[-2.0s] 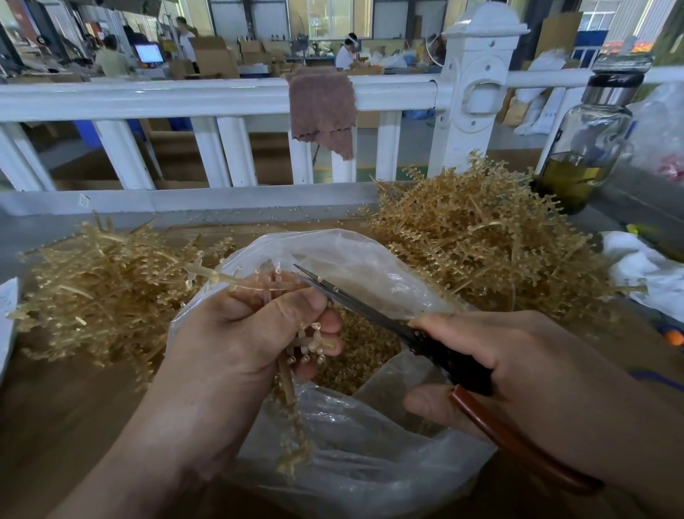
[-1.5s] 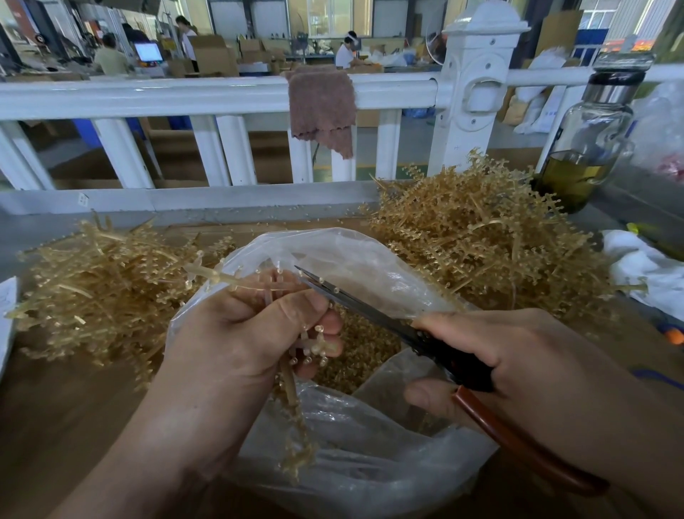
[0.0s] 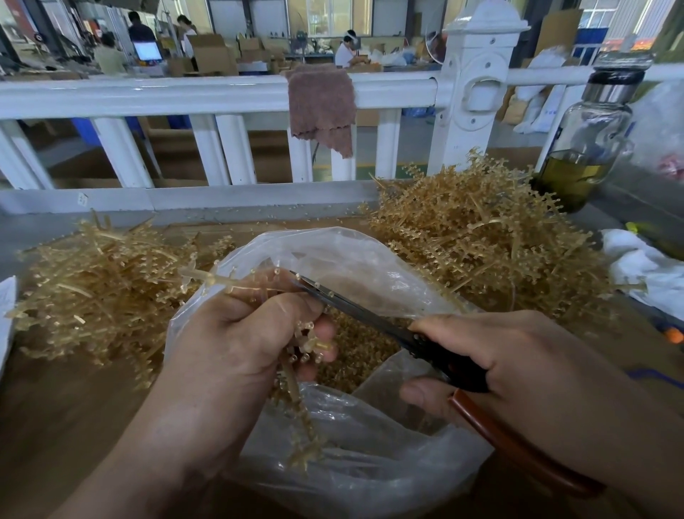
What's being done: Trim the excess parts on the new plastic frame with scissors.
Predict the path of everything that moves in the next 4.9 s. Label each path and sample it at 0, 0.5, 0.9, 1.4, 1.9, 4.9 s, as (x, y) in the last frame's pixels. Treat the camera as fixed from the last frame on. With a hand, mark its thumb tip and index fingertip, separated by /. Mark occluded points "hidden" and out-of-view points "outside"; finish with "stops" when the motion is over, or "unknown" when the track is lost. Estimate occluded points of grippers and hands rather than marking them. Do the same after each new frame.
scissors with red-brown handles: (424, 347) (422, 345) (424, 349) (427, 350) (427, 351) (440, 331)
translucent amber plastic frame: (284, 353) (282, 350) (282, 354) (282, 355) (282, 356) (270, 348)
left hand: (317, 308)/(332, 315) (311, 307)/(324, 324) (312, 314)/(322, 326) (313, 312)/(324, 330) (320, 318)/(325, 332) (319, 306)/(310, 303)
right hand: (403, 389)/(420, 363) (397, 386)/(418, 366) (404, 385)/(421, 368) (411, 390)/(424, 372) (413, 393)/(428, 375) (348, 414)/(371, 377)

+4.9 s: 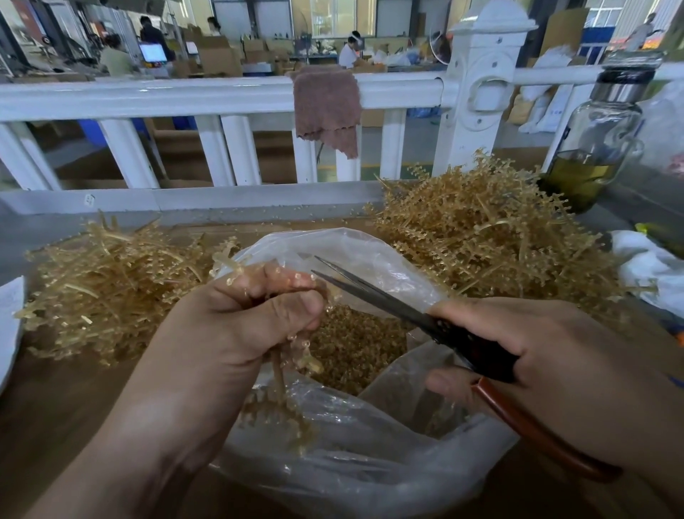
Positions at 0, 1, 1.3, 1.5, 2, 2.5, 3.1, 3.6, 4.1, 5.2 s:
scissors with red-brown handles: (451, 335) (443, 354) (445, 355) (445, 356) (446, 362) (442, 359) (445, 357) stops
translucent amber plastic frame: (278, 351) (285, 364) (288, 364) (289, 365) (284, 371) (286, 371) (284, 368) (283, 368) (283, 370) (293, 358)
left hand: (328, 309)/(318, 306) (322, 319)/(319, 336) (324, 317)/(321, 337) (327, 315)/(328, 336) (326, 322)/(326, 340) (326, 330)/(332, 339) (327, 326)/(323, 354) (324, 329)/(315, 353) (325, 333)/(315, 352) (322, 316)/(314, 324)
right hand: (358, 419)/(380, 381) (429, 404)/(430, 362) (429, 401)/(435, 364) (432, 404)/(434, 369) (432, 416)/(430, 368) (426, 402)/(438, 375) (428, 398)/(448, 382) (421, 398)/(432, 372) (422, 398)/(449, 383) (422, 388)/(441, 368)

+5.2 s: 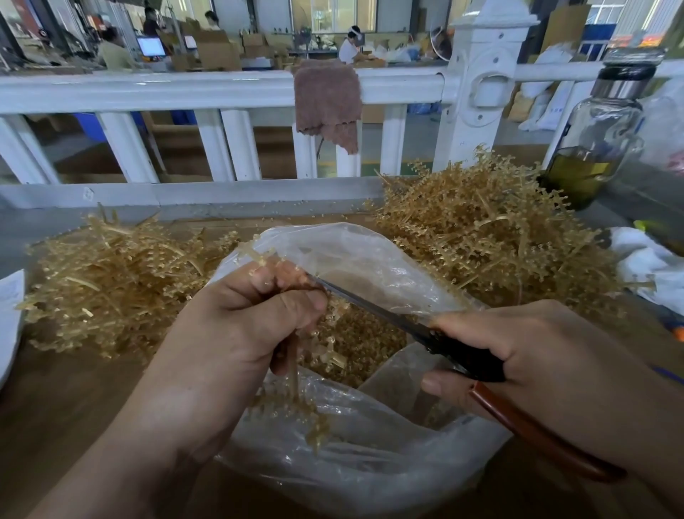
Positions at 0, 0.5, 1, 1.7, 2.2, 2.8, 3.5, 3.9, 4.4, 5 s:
scissors with red-brown handles: (441, 344) (436, 341) (448, 329) (442, 334) (441, 335) (443, 335) (433, 339) (437, 336) stops
translucent amber plastic frame: (294, 348) (292, 337) (305, 331) (300, 327) (306, 333) stops
left hand: (323, 307)/(315, 315) (306, 279)/(312, 294) (297, 281)/(319, 282) (305, 274)/(303, 292) (317, 281)/(321, 305) (323, 284)/(324, 311) (317, 268)/(313, 293) (308, 267)/(321, 297) (303, 264)/(320, 283) (305, 263)/(318, 293)
right hand: (422, 378)/(440, 359) (416, 374)/(434, 360) (418, 359)/(423, 336) (430, 378)/(429, 346) (427, 379)/(440, 355) (427, 374)/(436, 354) (416, 381)/(431, 356) (424, 380)/(433, 349) (426, 373)/(441, 352) (427, 380)/(430, 343)

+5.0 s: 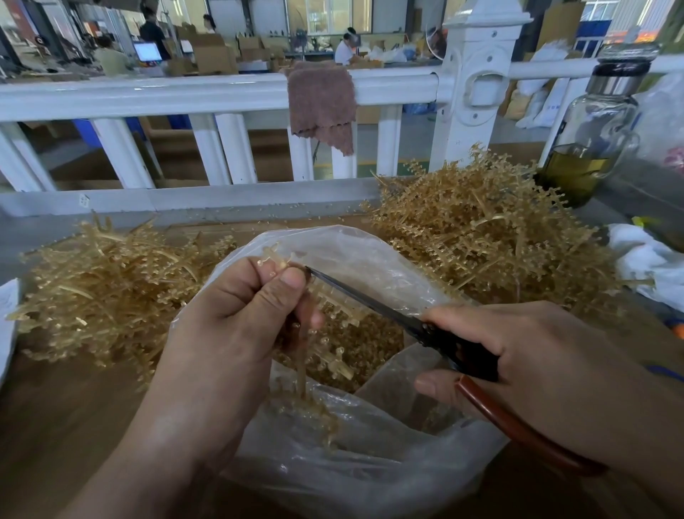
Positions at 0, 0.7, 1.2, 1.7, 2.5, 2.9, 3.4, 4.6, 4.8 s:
translucent amber plastic frame: (305, 336) (313, 341) (314, 333) (320, 332) stops
left hand: (297, 268)/(312, 297) (316, 275)/(318, 318) (297, 270)/(318, 304) (321, 285)/(312, 307) (318, 287)/(311, 304) (313, 288)/(311, 313) (312, 287)/(313, 312) (309, 283)/(317, 316) (298, 271)/(316, 309)
right hand: (420, 384)/(425, 345) (420, 380)/(443, 365) (409, 378)/(442, 364) (414, 381)/(421, 349) (412, 375)/(448, 369) (410, 378)/(441, 372) (409, 381)/(430, 362) (404, 378)/(421, 363) (409, 380)/(421, 356)

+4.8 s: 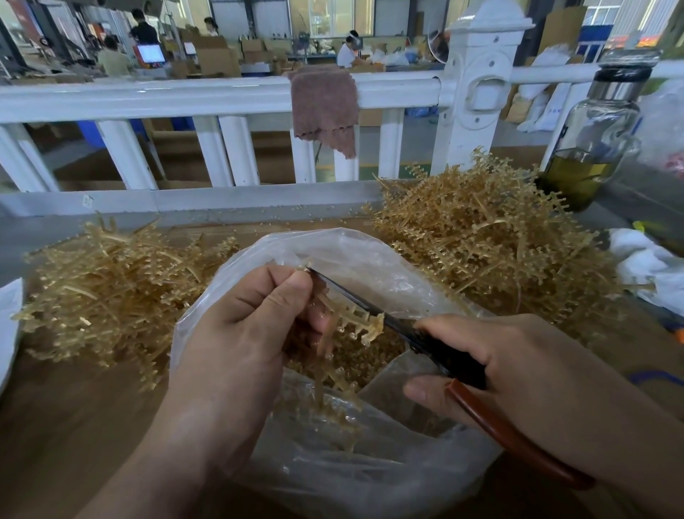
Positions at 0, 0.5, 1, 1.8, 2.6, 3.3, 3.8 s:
scissors with red-brown handles: (427, 345) (428, 342) (429, 344) (428, 344) (431, 346) (428, 349) (437, 332)
left hand: (302, 274)/(319, 312) (299, 275)/(315, 314) (309, 282)/(321, 318) (307, 282)/(325, 311) (311, 282)/(329, 306) stops
right hand: (413, 384)/(424, 361) (410, 384)/(423, 357) (409, 378)/(417, 350) (404, 382)/(416, 355) (404, 375)/(422, 366) (405, 379)/(436, 371) (419, 374)/(392, 326)

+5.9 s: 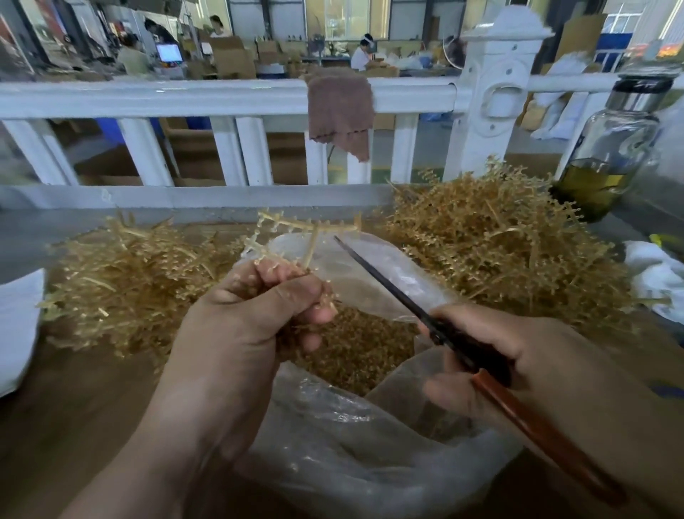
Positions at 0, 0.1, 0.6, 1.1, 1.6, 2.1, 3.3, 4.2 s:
left hand: (321, 286)/(304, 286) (313, 281)/(292, 280) (323, 279)/(308, 277) (325, 279)/(309, 282) (322, 282)/(316, 283) (324, 284)/(314, 284) (320, 284)/(323, 291) (320, 288)/(325, 295)

